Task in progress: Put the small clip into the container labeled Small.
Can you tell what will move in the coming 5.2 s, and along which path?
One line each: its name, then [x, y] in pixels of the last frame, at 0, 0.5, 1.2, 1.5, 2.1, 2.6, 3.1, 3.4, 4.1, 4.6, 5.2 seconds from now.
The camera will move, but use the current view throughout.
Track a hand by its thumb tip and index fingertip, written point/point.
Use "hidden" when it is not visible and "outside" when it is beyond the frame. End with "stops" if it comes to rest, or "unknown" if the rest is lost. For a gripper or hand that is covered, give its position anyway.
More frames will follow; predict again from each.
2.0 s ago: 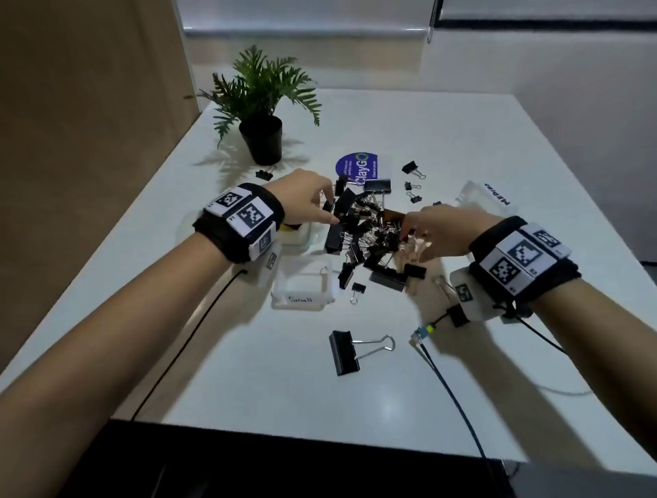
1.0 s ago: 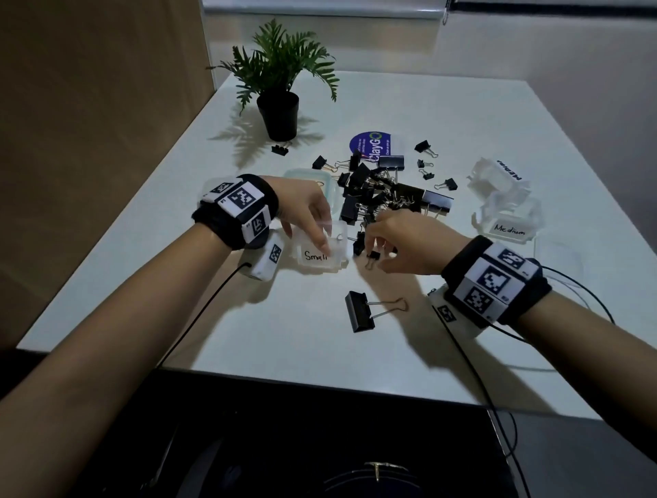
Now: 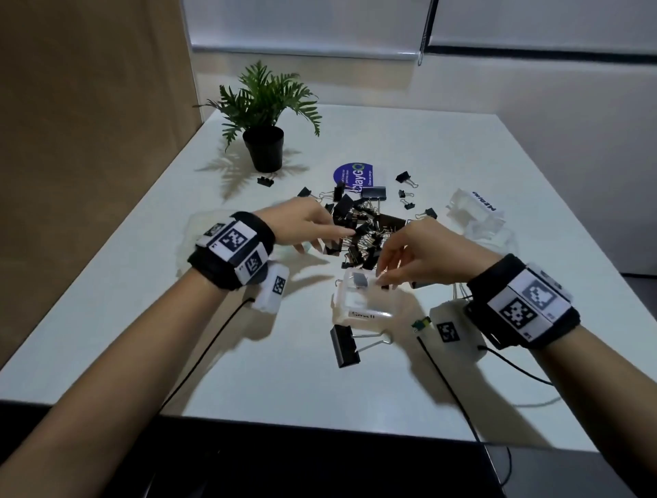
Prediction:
small black binder clip: [381, 295] [371, 307] stops
small black binder clip: hidden hidden [383, 239] [403, 230] [363, 301] stops
small black binder clip: hidden hidden hidden hidden hidden [363, 249] [354, 305] stops
left hand: [350, 233]/[333, 245] [364, 230]/[371, 229] [359, 242]/[368, 236] [376, 246]/[372, 241] [377, 248]/[374, 243] [363, 252]/[361, 245] [340, 265]/[339, 261] [341, 264]/[345, 261] [339, 256]/[339, 256] [343, 190]/[355, 198] [357, 192]/[364, 199]
right hand: [379, 278]/[384, 276] [397, 229]/[386, 230] [389, 244]/[385, 237] [407, 235]/[403, 230] [395, 279]/[401, 268] [385, 282]/[395, 281] [388, 241]/[393, 252] [433, 201]/[422, 201] [408, 209]/[407, 207] [419, 195]/[403, 190] [406, 190]/[409, 192]

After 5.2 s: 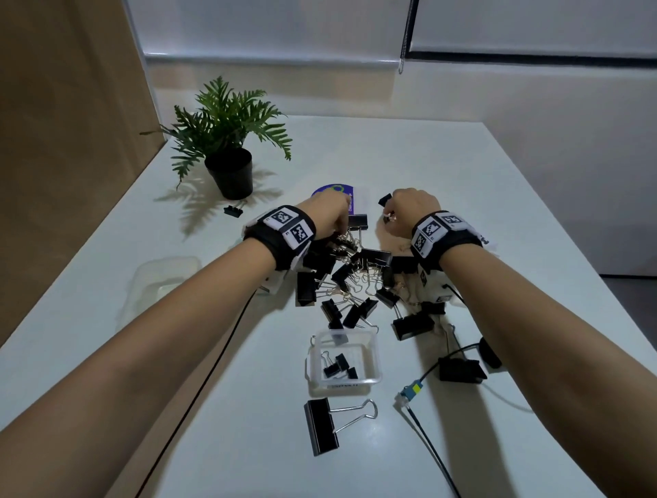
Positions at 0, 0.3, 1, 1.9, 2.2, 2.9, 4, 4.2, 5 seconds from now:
small black binder clip: [386, 219] [382, 225] [391, 237] [386, 229] [387, 230] [388, 229] [356, 364] [356, 364] hidden
small black binder clip: hidden hidden hidden hidden hidden [347, 246] [338, 277] [344, 299] hidden
left hand: [334, 224]/[342, 231] [331, 234]/[338, 238] [333, 238]/[347, 235] [319, 226]/[318, 217] [341, 230]/[349, 228] [345, 247]/[349, 236] [340, 283]/[341, 278] [347, 309]/[341, 302] [329, 272]/[339, 271]
right hand: [389, 217]/[392, 218] [386, 226]/[383, 223] [394, 241]/[392, 237] [396, 233]/[387, 229] [396, 234]/[387, 230] [396, 233]/[388, 229] [358, 336]/[352, 332] [366, 341]/[364, 329] [402, 256]/[387, 256]

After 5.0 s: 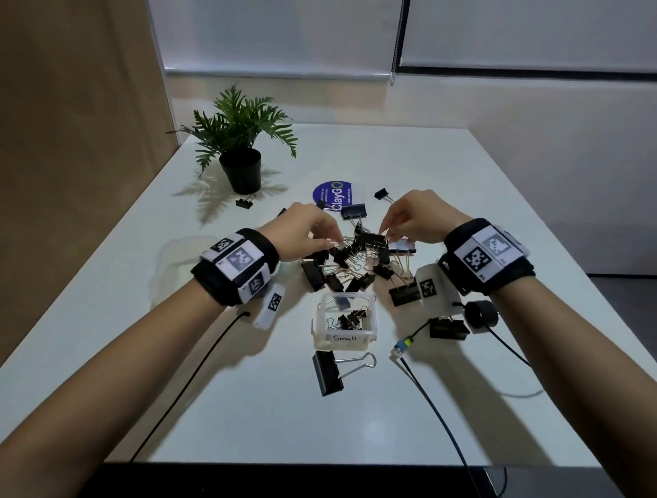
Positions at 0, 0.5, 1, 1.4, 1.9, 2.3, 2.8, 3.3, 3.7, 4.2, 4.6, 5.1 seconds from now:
small black binder clip: hidden hidden hidden [339, 227] [335, 228] hidden hidden hidden [335, 237] [338, 234] [361, 284] hidden
small black binder clip: hidden hidden hidden hidden hidden [373, 254] [368, 267] [371, 263] [377, 254] [359, 293] hidden hidden
left hand: [332, 244]/[341, 244] [330, 256]/[343, 245] [342, 246]/[336, 241] [340, 220]/[344, 224] [322, 224]/[335, 231] [325, 254]/[330, 252] [329, 257]/[333, 254] [332, 253]/[337, 254] [333, 247]/[336, 244] [330, 244]/[335, 235] [351, 286]/[358, 277] [358, 248]/[354, 252]
right hand: [395, 231]/[382, 232] [367, 253]/[350, 243] [367, 252]/[361, 245] [375, 237]/[373, 238] [376, 236]/[375, 229] [379, 252]/[372, 253] [375, 267]/[369, 263] [372, 274]/[370, 267] [374, 267]/[374, 259] [351, 284]/[348, 288] [372, 248]/[372, 254] [389, 229]/[385, 236]

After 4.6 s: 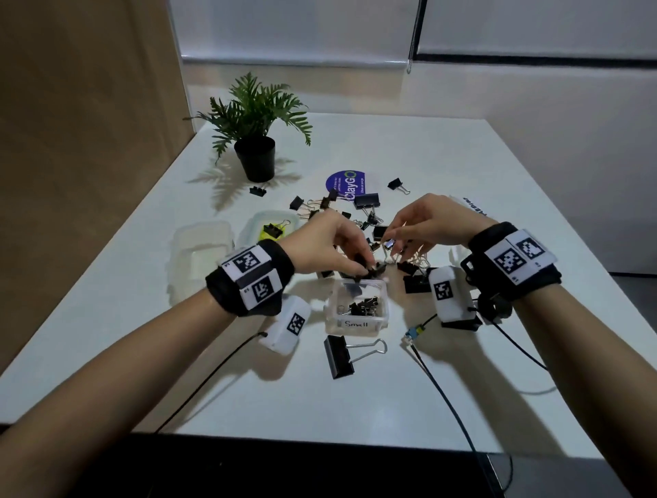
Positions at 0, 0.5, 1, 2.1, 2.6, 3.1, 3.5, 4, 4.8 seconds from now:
small black binder clip: hidden hidden hidden hidden hidden hidden [396, 223] [390, 233] [375, 257]
left hand: [364, 272]/[371, 263] [371, 235]/[367, 240] [380, 245]/[372, 235] [355, 223]/[354, 220] [334, 203]/[352, 214] [354, 206]/[352, 217] [365, 230]/[364, 221] [360, 234]/[358, 224] [358, 204]/[352, 200]
right hand: [385, 236]/[386, 242] [403, 217]/[399, 225] [393, 251]/[389, 239] [401, 238]/[400, 234] [396, 208]/[378, 209] [409, 206]/[389, 212] [400, 228]/[395, 218] [402, 229]/[400, 226] [382, 257]/[371, 252]

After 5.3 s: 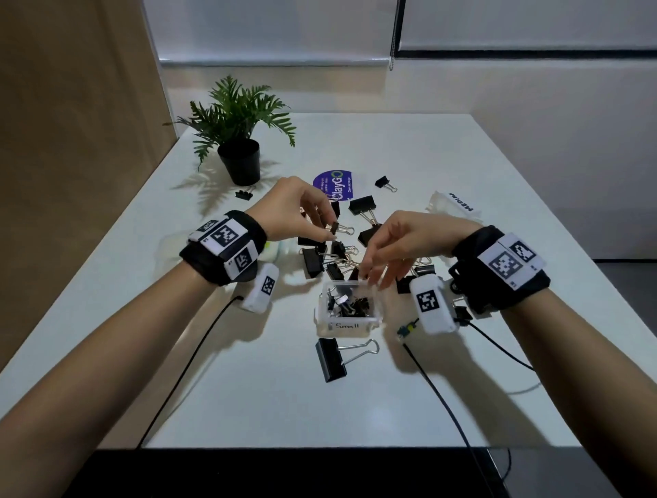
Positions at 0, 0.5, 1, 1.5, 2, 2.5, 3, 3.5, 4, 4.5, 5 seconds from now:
small black binder clip: [336, 227] [347, 303] hidden hidden hidden hidden hidden hidden hidden hidden hidden
large black binder clip: hidden hidden hidden hidden hidden hidden hidden [343, 219] [307, 185] [306, 196] [316, 206]
small black binder clip: hidden hidden hidden hidden hidden hidden hidden hidden [332, 220] [332, 220] [356, 220]
left hand: [333, 238]/[331, 226] [333, 304]/[349, 295] [342, 300]/[365, 312] [343, 261]/[362, 273] [307, 225]/[324, 233] [326, 209]/[329, 205] [335, 213]/[340, 208] [342, 204]/[334, 200] [306, 157]/[300, 158] [304, 169]/[298, 169] [318, 194]/[314, 187]
right hand: [369, 263]/[361, 275] [377, 229]/[376, 236] [388, 216]/[382, 227] [390, 219]/[379, 224] [376, 228]/[376, 219] [375, 225]/[372, 223] [378, 224]/[374, 220] [382, 220]/[381, 218] [354, 213]/[354, 215] [344, 221]/[341, 218] [368, 226]/[372, 224]

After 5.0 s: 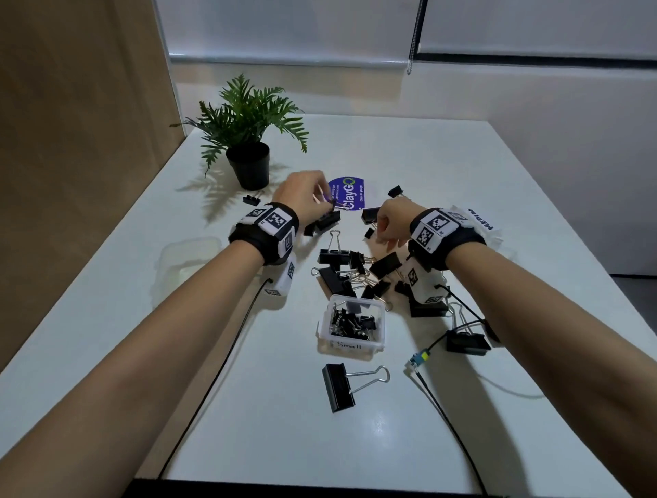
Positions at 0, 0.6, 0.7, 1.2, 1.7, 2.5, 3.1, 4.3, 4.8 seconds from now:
clear container labeled Small: [352, 324] [352, 324] [352, 324] [352, 324] [352, 324] [328, 297] [318, 304] stops
small black binder clip: [369, 234] [374, 239] [370, 259] [371, 299] hidden hidden hidden hidden hidden
left hand: [330, 205]/[326, 198] [326, 252]/[332, 238] [325, 253]/[331, 246] [327, 254]/[333, 252] [364, 316]/[353, 299] [333, 284]/[331, 280] [337, 287]/[325, 282] [347, 240]/[347, 238] [338, 231]/[345, 230]
right hand: [381, 240]/[385, 239] [380, 238]/[387, 239] [375, 255]/[379, 254] [365, 285]/[367, 289] [408, 292]/[426, 281] [419, 279]/[428, 268] [381, 235]/[366, 232] [375, 240]/[375, 241] [369, 250]/[366, 240]

